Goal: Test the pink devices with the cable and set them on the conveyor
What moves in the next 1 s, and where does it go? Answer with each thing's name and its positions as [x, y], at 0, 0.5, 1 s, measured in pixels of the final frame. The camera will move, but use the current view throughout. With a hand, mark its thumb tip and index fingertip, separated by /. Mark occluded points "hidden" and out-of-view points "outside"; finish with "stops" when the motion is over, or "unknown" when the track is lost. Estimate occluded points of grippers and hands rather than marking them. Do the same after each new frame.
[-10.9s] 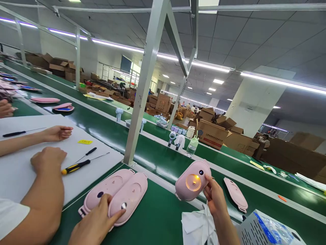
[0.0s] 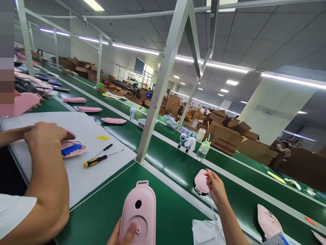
pink oval device: [202, 182] [209, 186] [209, 186]
white charging cable: [211, 203] outside outside
right hand: [208, 171]/[205, 173] outside outside

